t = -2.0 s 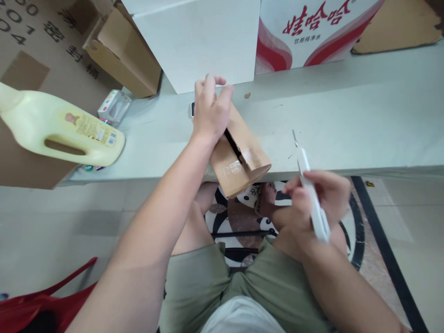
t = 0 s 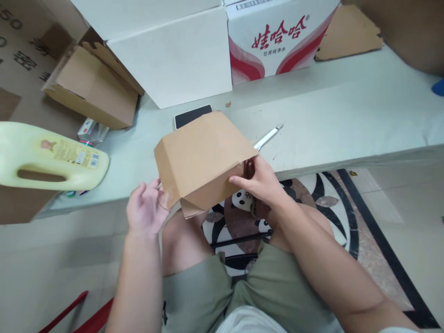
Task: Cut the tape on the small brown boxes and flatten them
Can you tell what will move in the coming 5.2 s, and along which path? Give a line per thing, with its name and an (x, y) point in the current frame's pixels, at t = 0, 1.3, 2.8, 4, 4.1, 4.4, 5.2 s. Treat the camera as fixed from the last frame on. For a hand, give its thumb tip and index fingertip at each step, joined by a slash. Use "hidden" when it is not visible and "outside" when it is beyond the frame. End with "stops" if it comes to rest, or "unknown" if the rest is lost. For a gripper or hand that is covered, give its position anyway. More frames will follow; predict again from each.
small brown cardboard box: (205, 162) (176, 194) (213, 169) (213, 190) (215, 188) (215, 189) (217, 184)
left hand: (151, 179)/(164, 176) (133, 183)/(143, 181) (170, 158)/(183, 154) (182, 170)/(187, 168) (181, 171)/(187, 167) (191, 180)/(192, 174) (171, 151)/(182, 155)
right hand: (226, 177)/(234, 152) (249, 164)/(246, 171) (249, 154)/(255, 141) (255, 144)/(267, 146) (254, 144)/(266, 146) (249, 148)/(258, 148) (237, 159)/(246, 161)

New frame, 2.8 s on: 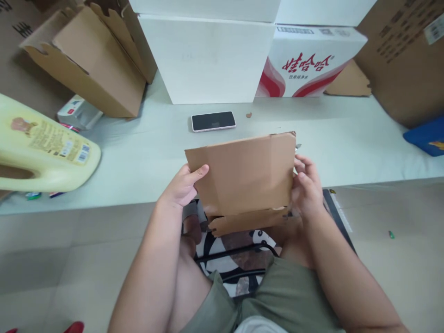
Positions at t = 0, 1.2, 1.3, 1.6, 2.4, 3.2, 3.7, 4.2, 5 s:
small brown cardboard box: (243, 180) (242, 203) (246, 201) (247, 203) (242, 196) (233, 135) (411, 141) (345, 79) (345, 79)
left hand: (211, 165)/(215, 161) (221, 180)/(219, 176) (228, 182)/(225, 176) (231, 192)/(227, 185) (212, 157)/(213, 161) (186, 143)/(190, 143) (204, 142)/(214, 145) (210, 142)/(217, 145) (147, 153)/(158, 154)
right hand: (296, 172)/(294, 159) (303, 163)/(303, 165) (301, 162)/(301, 165) (292, 165)/(292, 165) (272, 174)/(276, 176) (287, 175)/(287, 178) (381, 183)/(386, 192) (348, 132)/(345, 130) (312, 155)/(308, 149)

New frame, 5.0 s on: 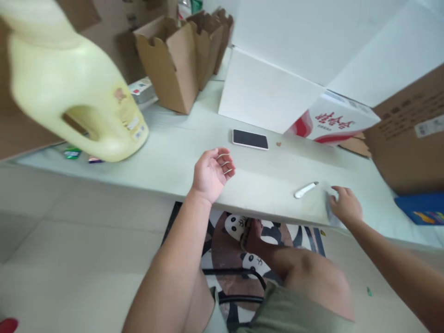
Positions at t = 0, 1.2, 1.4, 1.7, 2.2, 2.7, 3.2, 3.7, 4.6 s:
small brown cardboard box: (170, 67) (244, 135) (263, 172) (255, 178) (254, 192) (252, 196) (242, 158) (264, 169) (272, 177)
left hand: (219, 149)/(226, 152) (167, 134)/(167, 143) (206, 134)/(214, 136) (242, 139)/(245, 133) (279, 151)/(255, 163) (270, 157)/(269, 154) (235, 139)/(239, 137) (263, 161)/(259, 171) (298, 183)/(304, 177)
right hand: (330, 193)/(326, 187) (279, 144)/(272, 146) unknown

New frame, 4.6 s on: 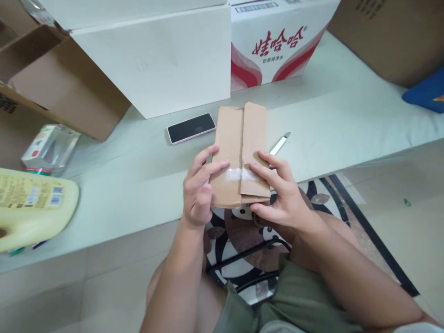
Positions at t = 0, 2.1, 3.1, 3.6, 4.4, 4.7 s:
white utility knife: (279, 145) hidden (256, 195) (261, 197) (291, 154) (286, 154)
small brown cardboard box: (240, 155) (244, 144) (245, 145) (245, 144) (231, 141) (226, 139)
left hand: (210, 186)/(230, 165) (250, 198)/(236, 157) (256, 201)/(238, 157) (253, 197)/(237, 158) (239, 196)/(218, 152) (213, 180)/(200, 156)

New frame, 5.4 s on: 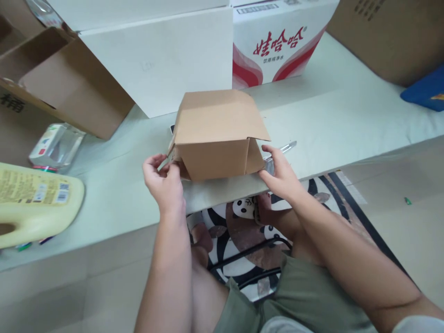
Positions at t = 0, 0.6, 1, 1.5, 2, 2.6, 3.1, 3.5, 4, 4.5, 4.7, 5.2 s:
small brown cardboard box: (219, 136) (223, 136) (223, 136) (226, 159) (209, 173) (202, 161) (222, 139) outside (327, 39) stops
small brown cardboard box: (73, 85) (73, 85) (73, 85) (73, 85) (73, 85) (73, 85) (73, 85) (73, 85) (73, 85) (73, 85) (73, 85) (82, 93)
left hand: (174, 163)/(163, 158) (189, 162)/(177, 157) (199, 161)/(181, 157) unknown
right hand: (260, 171)/(257, 148) (249, 169)/(251, 151) (255, 162)/(262, 148) (291, 147)/(284, 155) (276, 151)/(276, 154) (267, 152)/(275, 142) (280, 162)/(277, 168) outside (319, 155)/(318, 148) (308, 146)/(305, 141) (220, 135)/(219, 127) (58, 113)/(48, 96)

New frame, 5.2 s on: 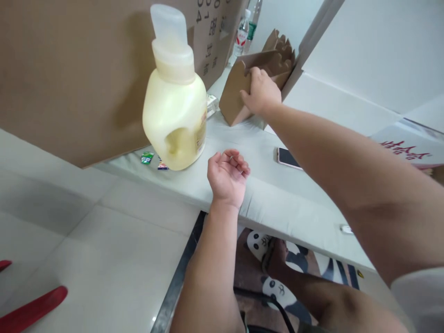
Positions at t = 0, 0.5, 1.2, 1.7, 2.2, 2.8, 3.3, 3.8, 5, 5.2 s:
white utility knife: (345, 229) (345, 229) (345, 229) (345, 229) (345, 229) (345, 229) (345, 229) (345, 229) (339, 220) (332, 215)
small brown cardboard box: (250, 88) (304, 202) (354, 215) (355, 217) (356, 226) (346, 220) (349, 192) (351, 210) (346, 215) (347, 215)
left hand: (218, 152)/(233, 155) (239, 155)/(247, 155) (358, 200)/(335, 198) (345, 199)/(341, 182) (344, 208)/(347, 176) (323, 193)/(336, 188) (302, 177)/(297, 174) (327, 191)/(312, 201) (358, 208)/(355, 196) (355, 209)/(355, 195)
right hand: (239, 93)/(245, 81) (388, 225)/(373, 226) outside/(391, 244) (412, 265)/(428, 249) (417, 267)/(426, 240) (425, 267)/(409, 238) (404, 270)/(404, 230) (402, 272)/(405, 238) (345, 233)/(341, 227) (344, 234)/(339, 230)

